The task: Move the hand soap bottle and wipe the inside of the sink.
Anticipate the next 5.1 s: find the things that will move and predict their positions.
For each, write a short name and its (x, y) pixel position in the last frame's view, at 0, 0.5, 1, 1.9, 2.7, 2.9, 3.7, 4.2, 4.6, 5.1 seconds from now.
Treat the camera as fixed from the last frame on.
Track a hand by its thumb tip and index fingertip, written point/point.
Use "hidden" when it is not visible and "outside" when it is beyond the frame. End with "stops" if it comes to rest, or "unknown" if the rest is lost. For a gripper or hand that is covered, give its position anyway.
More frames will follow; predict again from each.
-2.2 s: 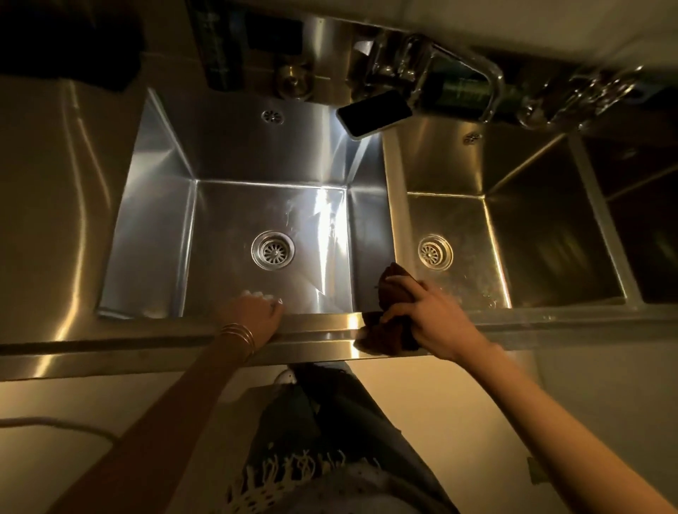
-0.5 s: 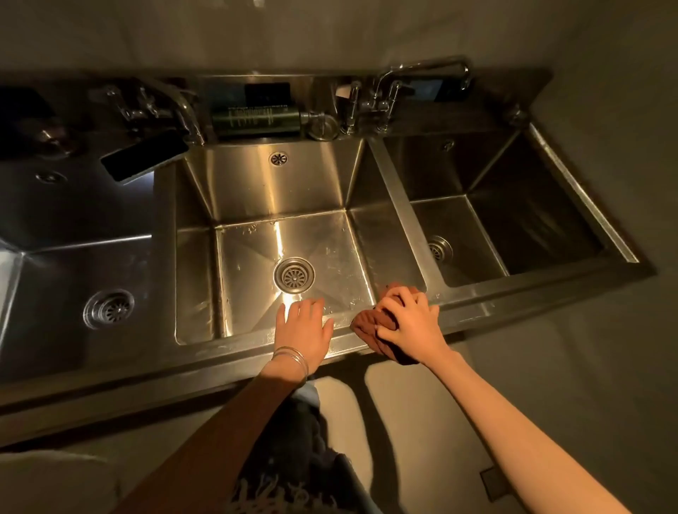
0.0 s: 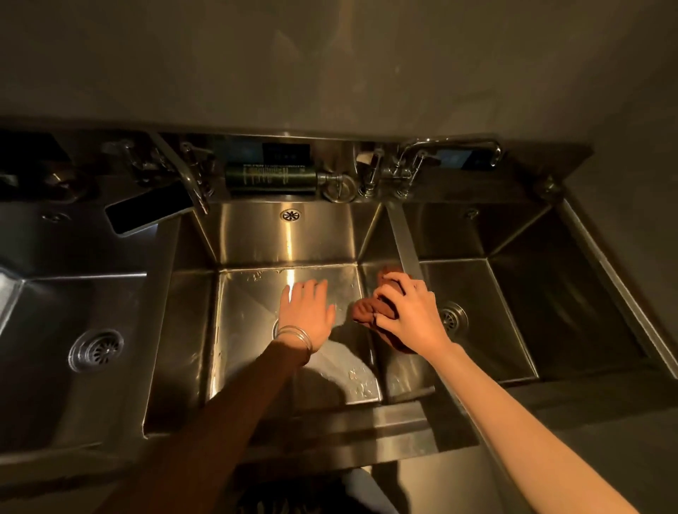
reddish-brown cleaning cloth: (379, 311) (368, 244) (356, 214) (361, 236) (255, 189) (249, 196) (325, 227) (347, 241) (343, 231) (342, 225)
dark green pump soap bottle: (275, 178) (275, 178) (277, 178) (272, 224) (266, 311) (265, 311) (270, 246) (262, 137) (250, 122) (240, 133)
left hand: (331, 301)/(323, 278) (311, 226)/(301, 199) (284, 190)/(282, 157) (281, 235)/(271, 207) (280, 310)/(266, 288) (276, 317)/(267, 290) (276, 267)/(258, 250) (280, 160)/(249, 143) (271, 145)/(239, 132) (261, 158)/(229, 144)
right hand: (375, 315)/(377, 292) (364, 254)/(358, 231) (347, 223)/(340, 201) (357, 244)/(350, 224) (255, 204)/(248, 173) (246, 207)/(234, 181) (320, 228)/(317, 202) (345, 251)/(336, 225) (345, 239)/(330, 212) (346, 237)/(332, 209)

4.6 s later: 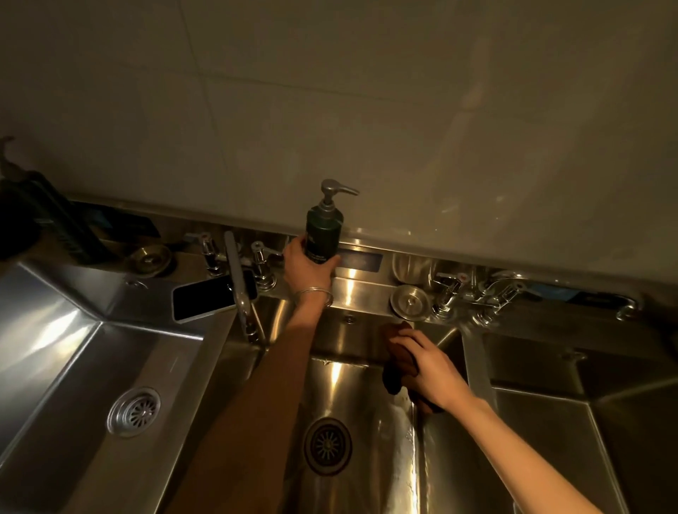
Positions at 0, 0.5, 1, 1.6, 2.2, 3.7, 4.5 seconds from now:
reddish-brown cleaning cloth: (403, 364) (403, 355) (435, 359) (462, 372) (442, 359) (411, 349) (439, 409)
dark green pump soap bottle: (322, 233) (310, 240) (310, 252) stops
round metal drain stopper: (410, 302) (410, 302) (410, 302) (414, 302) (369, 347) (341, 330) (407, 302)
left hand: (339, 257)/(309, 239) (326, 265)/(298, 245) (389, 300)/(393, 293) (417, 299)/(411, 291) (372, 354)/(373, 342) (344, 329)/(340, 324) (406, 298)/(403, 296)
right hand: (403, 375)/(391, 336) (405, 372)/(394, 332) (434, 378)/(423, 337) (464, 390)/(456, 345) (444, 373)/(432, 334) (416, 367)/(399, 339) (440, 411)/(422, 368)

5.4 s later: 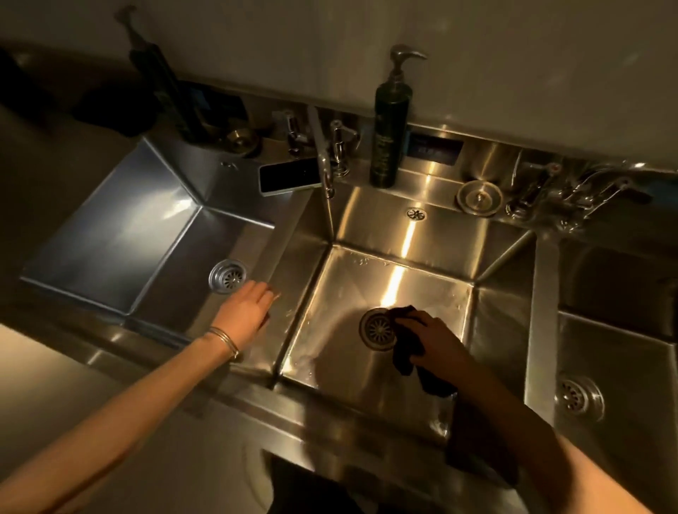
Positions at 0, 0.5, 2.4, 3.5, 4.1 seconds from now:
reddish-brown cleaning cloth: (411, 348) (320, 368) (258, 368) (287, 325) (286, 304)
left hand: (255, 332)/(268, 306) (227, 327)/(238, 311) (212, 389)/(205, 384) (294, 414)/(293, 404) (295, 414)/(294, 403)
right hand: (410, 355)/(396, 315) (326, 392)/(318, 352) (271, 378)/(252, 352) (283, 333)/(283, 310) (273, 316)/(290, 285)

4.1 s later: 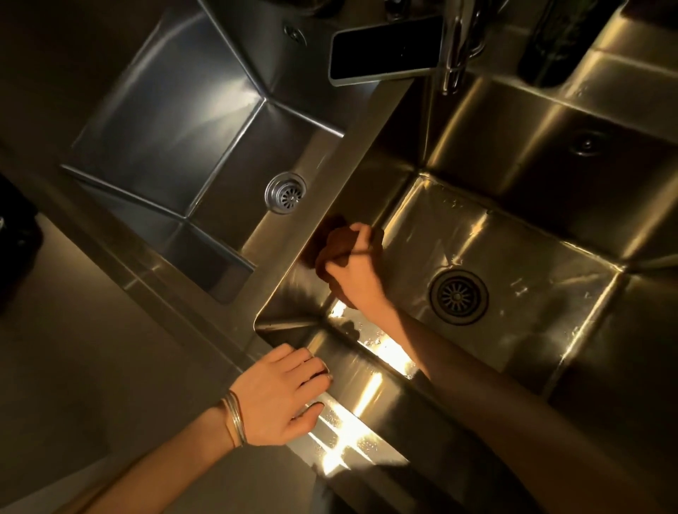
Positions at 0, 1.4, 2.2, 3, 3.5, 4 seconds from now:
reddish-brown cleaning cloth: (341, 252) (395, 156) (386, 187) (435, 280) (408, 319) (363, 377)
left hand: (325, 406)/(328, 386) (289, 300)/(283, 292) (279, 300)/(276, 293) (346, 378)/(340, 363) (341, 382)/(334, 384) (295, 362)/(293, 361)
right hand: (323, 264)/(351, 228) (395, 158)/(426, 128) (392, 183)/(408, 167) (440, 291)/(437, 259) (411, 325)/(406, 297) (377, 387)/(357, 350)

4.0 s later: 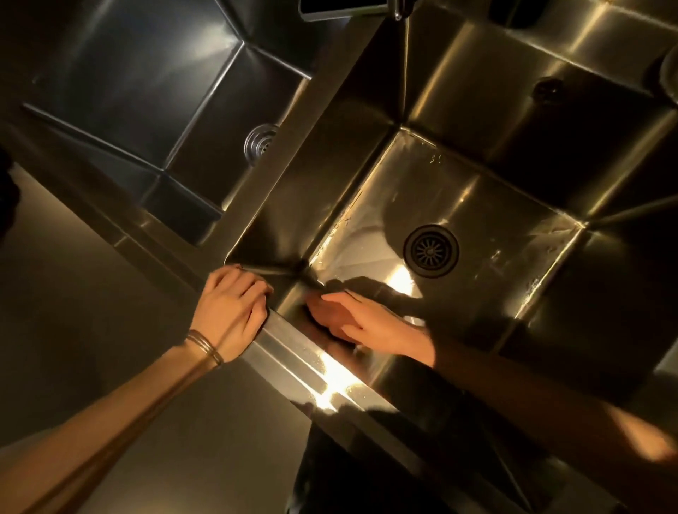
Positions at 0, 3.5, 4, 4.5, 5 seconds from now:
reddish-brown cleaning cloth: (332, 316) (411, 347) (412, 317) (423, 326) (440, 341)
right hand: (344, 324)/(327, 292) (409, 364)/(416, 319) (409, 336)/(429, 309) (429, 410)/(423, 422) (432, 410)/(420, 417)

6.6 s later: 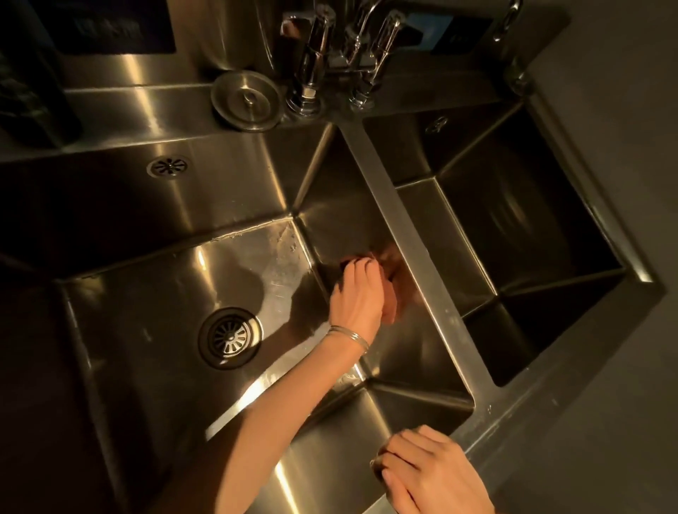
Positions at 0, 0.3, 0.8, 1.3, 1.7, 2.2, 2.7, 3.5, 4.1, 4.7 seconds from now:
reddish-brown cleaning cloth: (373, 288) (335, 297) (327, 288) (320, 300) (313, 293) (337, 246) (346, 231) (295, 238) (274, 190) (260, 213)
left hand: (369, 293)/(367, 267) (339, 299)/(345, 304) (328, 282)/(335, 288) (318, 299)/(319, 278) (313, 294)/(318, 274) (335, 251)/(339, 246) (348, 244)/(337, 195) (307, 245)/(292, 214) (275, 192)/(281, 186) (257, 222)/(259, 222)
right hand: (378, 468)/(378, 482) (375, 467)/(377, 482) (373, 464)/(375, 480) (372, 449)/(382, 482) (372, 365)/(371, 357) (390, 333)/(406, 327) (395, 334)/(407, 328) (396, 334)/(409, 331) (398, 336)/(412, 331) (400, 339)/(414, 334)

